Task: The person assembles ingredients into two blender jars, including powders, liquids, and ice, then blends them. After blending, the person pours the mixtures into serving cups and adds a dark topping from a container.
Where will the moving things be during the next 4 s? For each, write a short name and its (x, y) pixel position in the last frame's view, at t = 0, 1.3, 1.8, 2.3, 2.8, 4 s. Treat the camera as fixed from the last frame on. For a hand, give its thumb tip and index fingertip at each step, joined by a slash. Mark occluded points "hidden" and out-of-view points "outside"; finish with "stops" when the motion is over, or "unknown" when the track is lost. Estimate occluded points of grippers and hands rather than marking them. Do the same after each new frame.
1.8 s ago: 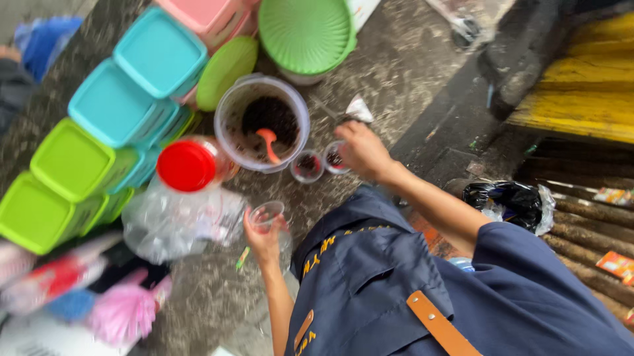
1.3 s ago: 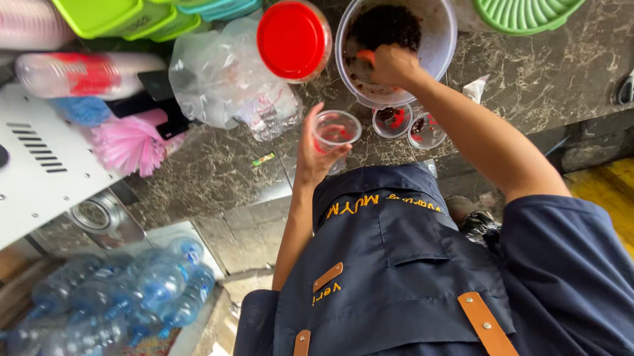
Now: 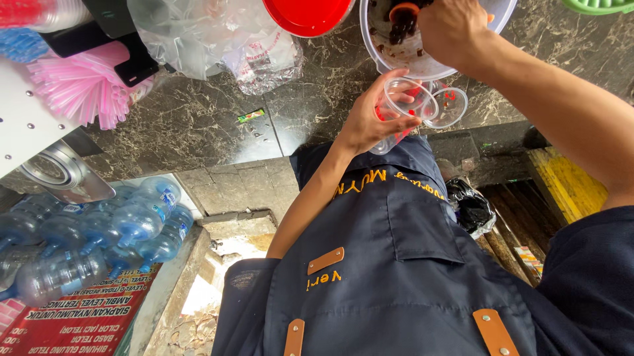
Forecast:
orange plastic spoon: (406, 12) (395, 4) outside outside (447, 86) (424, 100)
clear plastic cup with red print: (404, 104) (402, 104) (395, 105) (377, 104) (423, 91) (408, 114)
left hand: (416, 125)/(404, 71) (413, 127)/(405, 67) (402, 128)/(379, 49) (387, 132)/(373, 61) (442, 123)/(402, 47) (426, 140)/(393, 74)
right hand: (428, 29)/(429, 25) (406, 15)/(399, 15) (409, 8)/outside (455, 14)/(448, 10) (466, 124)/(466, 108) (479, 148)/(482, 136)

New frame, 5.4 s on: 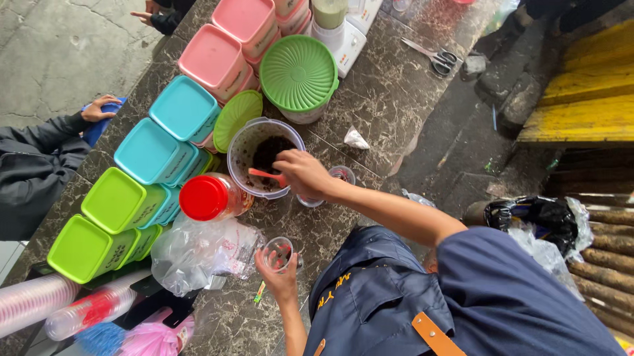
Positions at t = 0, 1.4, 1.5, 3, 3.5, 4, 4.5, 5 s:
clear plastic cup with red print: (278, 254) (287, 253) (287, 250) (280, 229) stops
clear plastic cup with red print: (310, 199) (310, 199) (310, 199) (353, 168) (386, 113) (374, 109) (374, 109) (363, 122)
clear plastic cup with red print: (342, 177) (342, 177) (342, 177) (472, 167) (443, 106) (389, 87) (389, 88) (378, 100)
crumpled white wrapper: (356, 139) (356, 139) (356, 139) (356, 139) (356, 139) (356, 136) (329, 167) (331, 168)
left hand: (296, 254)/(259, 248) (306, 249)/(272, 245) (307, 250)/(274, 246) (361, 165)/(334, 160) (393, 113)/(373, 97) (370, 140)/(342, 130) (342, 165)/(328, 162) (374, 117)/(345, 110)
right hand: (286, 177)/(276, 167) (422, 222)/(420, 212) (412, 216)/(409, 207) (469, 179)/(477, 145) (440, 117)/(441, 84) (390, 102)/(381, 73) (387, 100)/(377, 74) (381, 109)/(362, 82)

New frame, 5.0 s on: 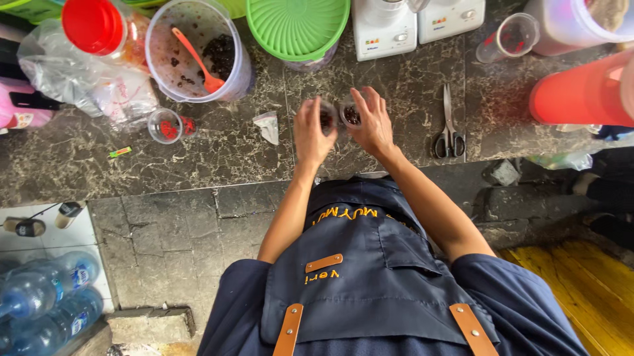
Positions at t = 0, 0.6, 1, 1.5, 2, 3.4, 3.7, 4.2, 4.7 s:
clear plastic cup with red print: (352, 114) (362, 103) stops
black-handled scissors: (448, 129) (475, 102) (575, 45) stops
left hand: (340, 124)/(319, 91) (389, 130)/(390, 115) (400, 62)/(389, 69) (401, 47)/(385, 55) (404, 49)/(386, 58) (397, 47)/(375, 65) stops
right hand: (349, 124)/(355, 83) (451, 138)/(461, 116) (484, 96)/(494, 78) outside (475, 2)/(468, 5) (463, 40)/(479, 32) (471, 25)/(473, 14) (468, 22)/(474, 11) (466, 23)/(472, 17)

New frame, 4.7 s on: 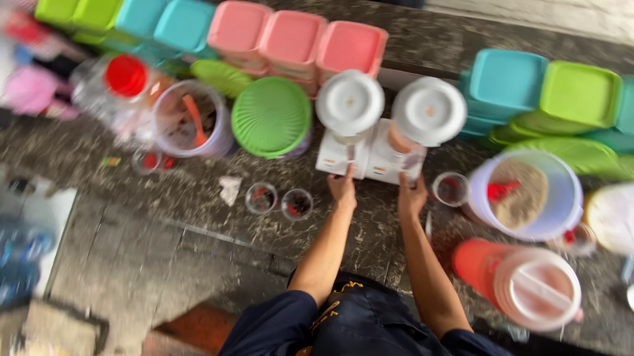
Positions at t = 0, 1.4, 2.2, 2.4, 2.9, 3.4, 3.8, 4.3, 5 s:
blender jar for orange drink: (411, 131) (411, 131) (422, 137) (435, 125) (413, 140) (344, 202) (309, 211) (302, 212) (282, 204)
white blender lid: (429, 112) (429, 112) (430, 106) (434, 95) (361, 225) (358, 231) stops
left hand: (351, 164)/(336, 170) (349, 163)/(339, 169) (444, 144)/(453, 109) (431, 111)/(441, 84) (342, 215)/(352, 219) (267, 253)/(271, 252) (225, 298)/(230, 297) (237, 263)/(239, 261) (233, 280)/(236, 279)
right hand: (401, 172)/(411, 169) (399, 171)/(410, 167) (424, 152)/(410, 149) (424, 150)/(407, 155) (438, 151)/(418, 159) (389, 195)/(390, 222) (332, 202)/(345, 220) (315, 200)/(334, 218) (284, 194)/(293, 200)

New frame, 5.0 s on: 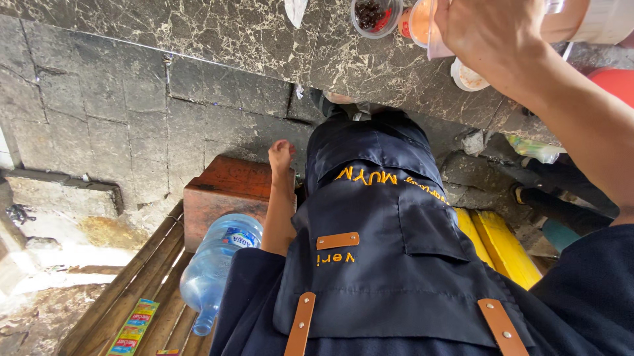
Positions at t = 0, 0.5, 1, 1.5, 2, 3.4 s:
blender jar for orange drink: (530, 20) (487, 45) (563, 102) (558, 89) (562, 82) (574, 57)
red pitcher with white lid: (614, 85) (614, 85) (614, 85) (627, 99) outside outside
left hand: (287, 138)/(288, 137) (313, 115)/(315, 109) (549, 159)/(557, 140) (581, 143)/(570, 133) (601, 134)/(585, 123) (354, 149)/(351, 146)
right hand: (461, 5)/(481, 16) (557, 37)/(536, 66) (594, 137)/(570, 136) outside outside (611, 94)/(612, 92)

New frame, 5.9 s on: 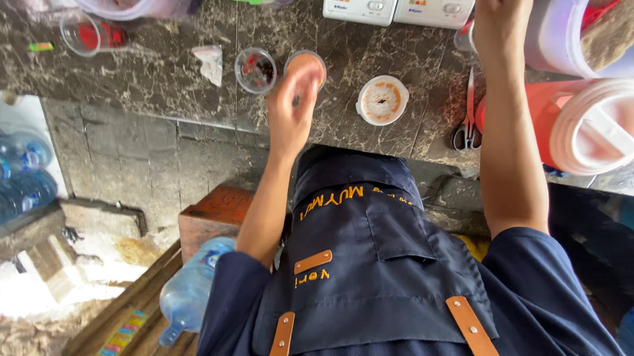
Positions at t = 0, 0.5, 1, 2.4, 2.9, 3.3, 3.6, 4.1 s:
clear plastic cup with red print: (257, 70) (257, 70) (257, 70) (258, 70) (261, 79) stops
blender jar for green drink: hidden hidden (374, 14) (417, 69) (340, 64) (300, 71) (291, 70) (259, 75)

